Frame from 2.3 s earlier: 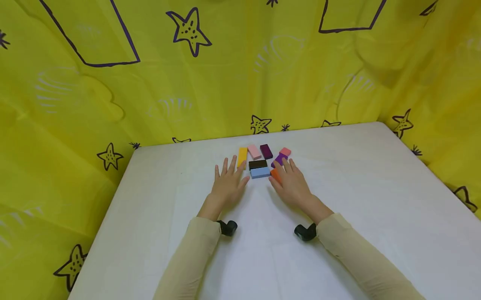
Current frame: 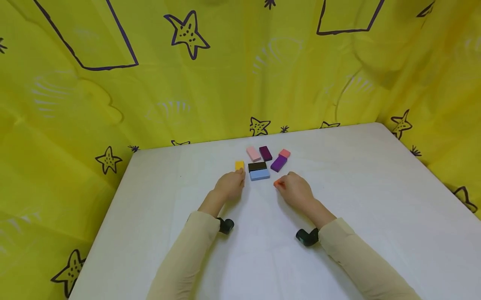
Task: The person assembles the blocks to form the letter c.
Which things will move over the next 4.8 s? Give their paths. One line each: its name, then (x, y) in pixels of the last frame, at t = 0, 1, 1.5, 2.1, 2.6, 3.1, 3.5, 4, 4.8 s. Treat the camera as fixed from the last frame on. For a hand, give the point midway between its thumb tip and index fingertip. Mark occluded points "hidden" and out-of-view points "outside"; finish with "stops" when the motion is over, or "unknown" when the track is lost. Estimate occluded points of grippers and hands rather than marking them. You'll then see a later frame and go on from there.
long yellow block: (240, 168) (245, 185) (248, 190) (251, 194) (252, 197) stops
long coral block: (279, 184) (281, 196) (282, 201) (282, 204) (281, 209) (279, 217) (274, 223) (272, 227) (269, 231)
left hand: (248, 178) (254, 200) (260, 205) (264, 210) stops
right hand: (281, 187) (283, 199) (283, 204) (284, 209) (284, 213) (283, 220) (277, 227) (271, 231) (266, 234)

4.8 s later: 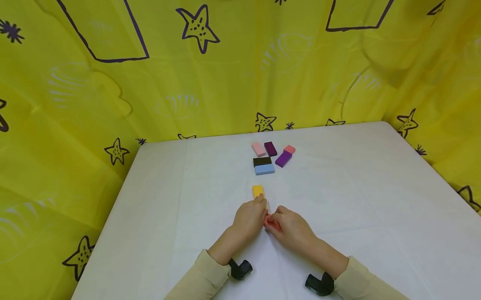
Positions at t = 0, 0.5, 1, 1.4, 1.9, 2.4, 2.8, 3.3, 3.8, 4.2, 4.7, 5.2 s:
right hand: (271, 227) (270, 226) (270, 226) (270, 226) (270, 226) (271, 219) (274, 198) (272, 182) (268, 172) stops

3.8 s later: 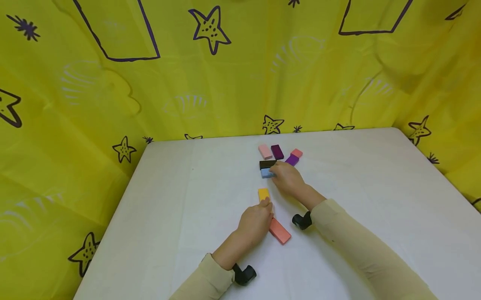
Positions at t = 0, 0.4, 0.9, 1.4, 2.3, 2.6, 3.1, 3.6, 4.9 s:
light blue block: (267, 172) (265, 173) (264, 176) (264, 177) (264, 180) stops
right hand: (275, 175) (272, 175) (272, 178) (272, 178) (273, 181) (272, 182) (270, 183) stops

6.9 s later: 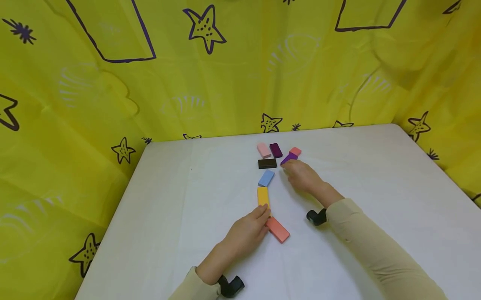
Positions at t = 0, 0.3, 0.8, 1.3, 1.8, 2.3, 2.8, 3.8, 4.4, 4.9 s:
bright purple block: (289, 158) (289, 158) (285, 164) (287, 169) (288, 176) (290, 182) (291, 187) (295, 198) (296, 205) (297, 213)
left hand: (273, 220) (280, 229) (286, 236) stops
right hand: (288, 172) (293, 167) (289, 165) (290, 171) (292, 179) (294, 185) (296, 191) (299, 201) (300, 209) (300, 218)

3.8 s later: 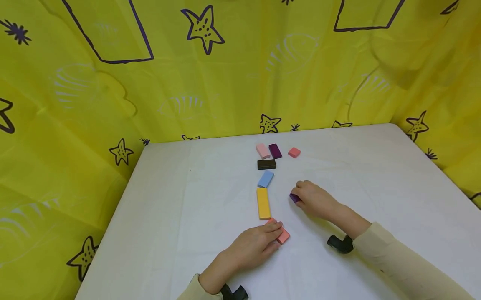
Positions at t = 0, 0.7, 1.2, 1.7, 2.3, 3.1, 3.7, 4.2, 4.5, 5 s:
bright purple block: (295, 198) (296, 206) (297, 214) (298, 220) (298, 224) (298, 228) (299, 228) (298, 231) (298, 232) (297, 237)
right hand: (298, 201) (299, 210) (300, 218) (300, 224) (300, 229) (299, 231) (299, 232) (298, 235) (296, 236) (295, 241)

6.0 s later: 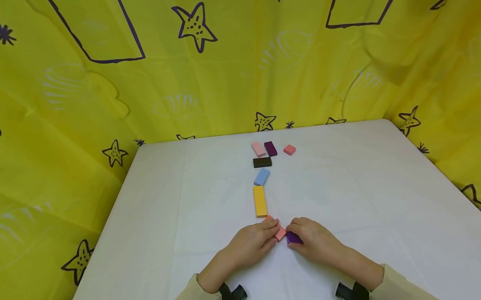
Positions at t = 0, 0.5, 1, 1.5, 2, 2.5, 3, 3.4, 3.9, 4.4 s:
left hand: (282, 234) (282, 234) (282, 234) (283, 233) (279, 218) (272, 201) (270, 188) (270, 187) unknown
right hand: (291, 241) (292, 242) (291, 242) (291, 240) (287, 216) (281, 185) (275, 168) (268, 164) (272, 165) (278, 165)

